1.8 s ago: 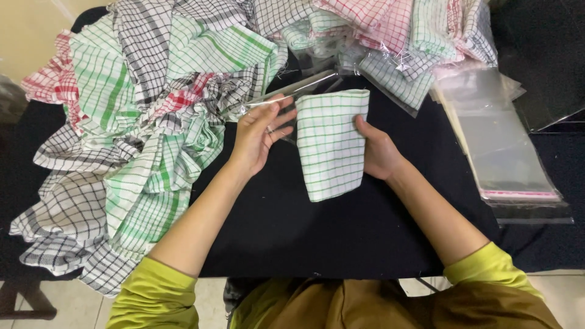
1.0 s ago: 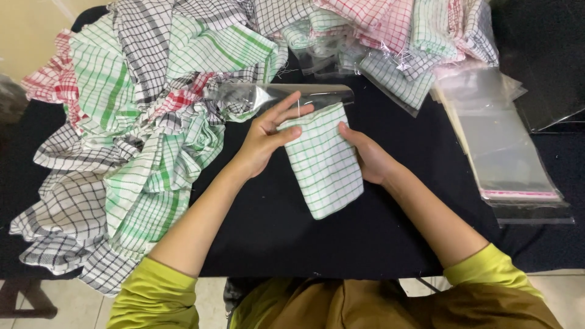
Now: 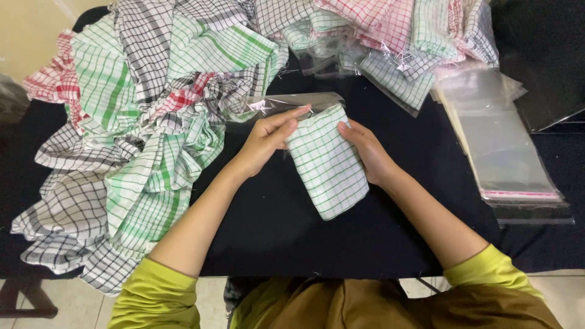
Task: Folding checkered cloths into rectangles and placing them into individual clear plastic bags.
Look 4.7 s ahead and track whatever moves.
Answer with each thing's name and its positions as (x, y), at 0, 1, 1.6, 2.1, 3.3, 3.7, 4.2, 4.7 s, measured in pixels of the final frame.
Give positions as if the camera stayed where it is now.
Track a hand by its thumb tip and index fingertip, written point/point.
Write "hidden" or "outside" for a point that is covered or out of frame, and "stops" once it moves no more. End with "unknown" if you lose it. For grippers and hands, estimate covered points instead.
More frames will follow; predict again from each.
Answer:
folded green checkered cloth: (327, 162) (324, 153) (321, 161) (327, 164) (312, 109) stops
clear plastic bag: (292, 103) (288, 101) (293, 102) (291, 108) (265, 92) (274, 97) (285, 104) (290, 101)
left hand: (297, 120)/(307, 106) (304, 124)/(304, 105) (302, 132)/(302, 108) (310, 143)/(313, 129) (287, 108)/(283, 97) (293, 114)/(290, 109) (310, 135)/(314, 131) (282, 108)/(291, 104)
right hand: (339, 125)/(332, 118) (341, 118)/(331, 126) (336, 120)/(325, 124) (337, 123)/(331, 129) (337, 126)/(335, 121) (335, 133)/(331, 121) (332, 138)/(329, 120) (338, 137)/(332, 116)

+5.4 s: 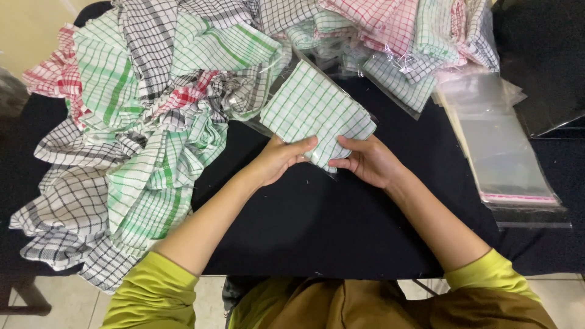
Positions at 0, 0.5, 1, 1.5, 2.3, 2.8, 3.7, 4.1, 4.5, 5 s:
folded green checkered cloth: (315, 114) (308, 111) (311, 111) (298, 106) (426, 19) (433, 10) stops
clear plastic bag: (300, 105) (304, 109) (311, 115) (304, 123) (426, 22) (433, 11) stops
black and white checkered cloth: (148, 41) (148, 41) (148, 41) (148, 41) (148, 41) (148, 41) (149, 32) (172, 32) (314, 91) (316, 92)
left hand: (322, 140)/(316, 119) (311, 128)/(308, 110) (327, 143)/(328, 126) (303, 125)/(311, 115) (318, 159)/(335, 158) (280, 122)/(282, 100) (195, 74)/(162, 62) (239, 86)/(219, 56) (347, 192)/(358, 182) (313, 152)/(315, 150)
right hand: (341, 136)/(328, 122) (355, 119)/(324, 125) (359, 116)/(324, 123) (370, 105)/(354, 111) (432, 83)/(421, 80) (383, 103)/(372, 89) (376, 105)/(364, 98) (375, 104)/(364, 97) (343, 133)/(339, 117) (337, 146)/(336, 134)

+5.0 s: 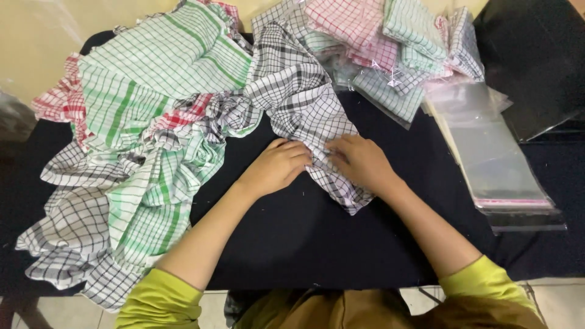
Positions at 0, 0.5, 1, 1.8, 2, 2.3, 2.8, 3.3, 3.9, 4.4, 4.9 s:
black and white checkered cloth: (306, 111) (329, 130) (327, 129) (337, 144) (338, 145) (337, 147) (337, 153) (327, 129) (322, 121) (323, 121) (332, 128)
left hand: (307, 168)/(310, 165) (325, 200)/(327, 182) (316, 194)/(316, 178) (317, 207)/(314, 215) (294, 138)/(295, 126) (274, 132)/(275, 124) (285, 161)/(298, 146) (238, 109)/(239, 111) (233, 107)/(230, 106) (249, 126)/(229, 131) (242, 118)/(245, 118)
right hand: (331, 161)/(329, 149) (416, 107)/(420, 98) (375, 122)/(374, 111) (376, 159)/(373, 154) (372, 144)/(403, 130) (379, 130)/(385, 125) (388, 129)/(396, 119) (353, 226)/(342, 185) (424, 134)/(422, 120) (422, 139)/(404, 132) (422, 140)/(434, 154)

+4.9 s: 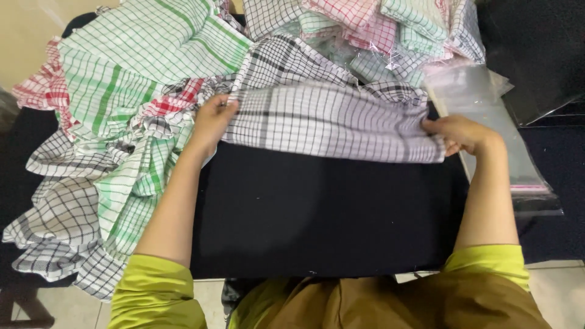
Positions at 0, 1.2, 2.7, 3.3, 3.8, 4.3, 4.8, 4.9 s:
black and white checkered cloth: (329, 111) (329, 124) (337, 126) (340, 118) (330, 139) stops
left hand: (236, 102)/(239, 103) (247, 114)/(251, 102) (257, 101)/(235, 90) (266, 68)/(265, 58) (238, 118)/(241, 119) (218, 142)/(243, 128) (250, 124)/(229, 108) (239, 115)/(230, 109)
right hand: (421, 124)/(433, 139) (402, 114)/(414, 117) (433, 81)/(436, 73) (436, 82)/(436, 73) (429, 141)/(420, 138) (440, 155)/(431, 152) (418, 131)/(437, 135) (424, 119)/(431, 125)

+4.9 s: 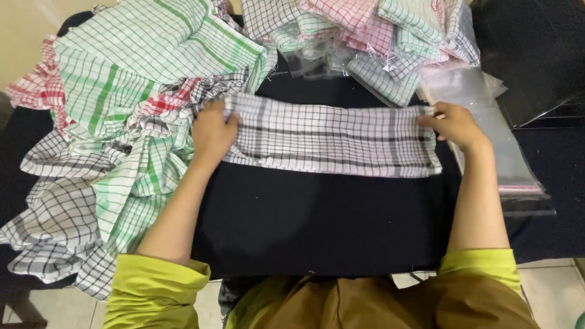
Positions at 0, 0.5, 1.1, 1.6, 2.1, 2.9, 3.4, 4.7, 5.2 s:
black and white checkered cloth: (329, 138) (320, 129) (316, 131) (315, 133) (335, 132) (336, 133) (336, 132) (337, 143) (335, 141)
left hand: (235, 114)/(227, 108) (280, 134)/(285, 113) (249, 127)/(228, 102) (237, 136)/(228, 102) (267, 106)/(260, 77) (297, 150)/(305, 131) (275, 131)/(259, 100) (314, 160)/(310, 130) (287, 134)/(279, 119)
right hand: (419, 118)/(426, 124) (335, 127)/(343, 99) (360, 115)/(367, 100) (355, 120)/(362, 105) (322, 117)/(316, 104) (303, 155)/(300, 137) (294, 152)/(286, 131) (325, 132)/(338, 94) (312, 135)/(305, 110)

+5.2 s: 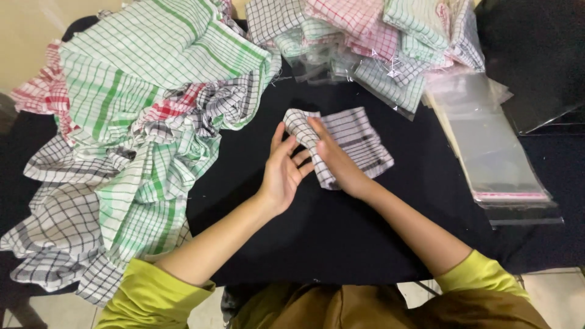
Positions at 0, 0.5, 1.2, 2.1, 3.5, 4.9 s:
black and white checkered cloth: (340, 146) (317, 148) (321, 154) (325, 154) (321, 149) (321, 149)
clear plastic bag: (487, 144) (487, 144) (489, 140) (489, 140) (354, 142) (334, 82)
left hand: (292, 140)/(282, 124) (330, 178)/(328, 138) (328, 182)/(329, 151) (327, 183)/(330, 151) (323, 166)/(310, 122) (305, 141)/(302, 126)
right hand: (317, 140)/(309, 115) (331, 122)/(305, 128) (432, 99)/(433, 94) (430, 103)/(429, 98) (302, 178)/(307, 182) (367, 107)/(361, 102)

